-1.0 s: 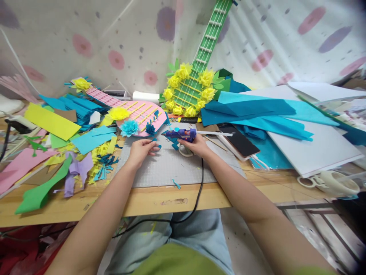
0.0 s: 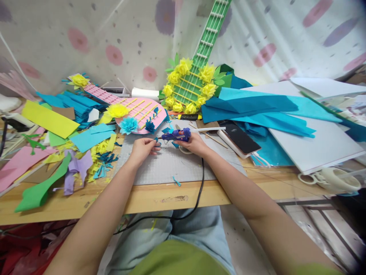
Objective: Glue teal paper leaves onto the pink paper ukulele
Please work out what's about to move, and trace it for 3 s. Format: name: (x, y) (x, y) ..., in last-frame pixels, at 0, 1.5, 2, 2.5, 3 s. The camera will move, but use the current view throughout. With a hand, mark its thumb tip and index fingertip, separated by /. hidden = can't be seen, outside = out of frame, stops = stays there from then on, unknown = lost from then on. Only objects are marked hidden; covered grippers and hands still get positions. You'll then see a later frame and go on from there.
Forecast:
blue hot glue gun: (181, 135) (197, 125) stops
small teal paper leaf: (156, 140) (150, 126) (152, 124) (155, 123) (157, 121)
left hand: (158, 141)/(158, 142) (154, 135)/(150, 123) (154, 129)/(162, 105) (157, 120)/(164, 102) (155, 122)/(155, 110)
right hand: (174, 142)/(174, 137) (195, 136)/(203, 130) (163, 128)/(164, 119) (158, 123)/(161, 115) (157, 123)/(161, 117)

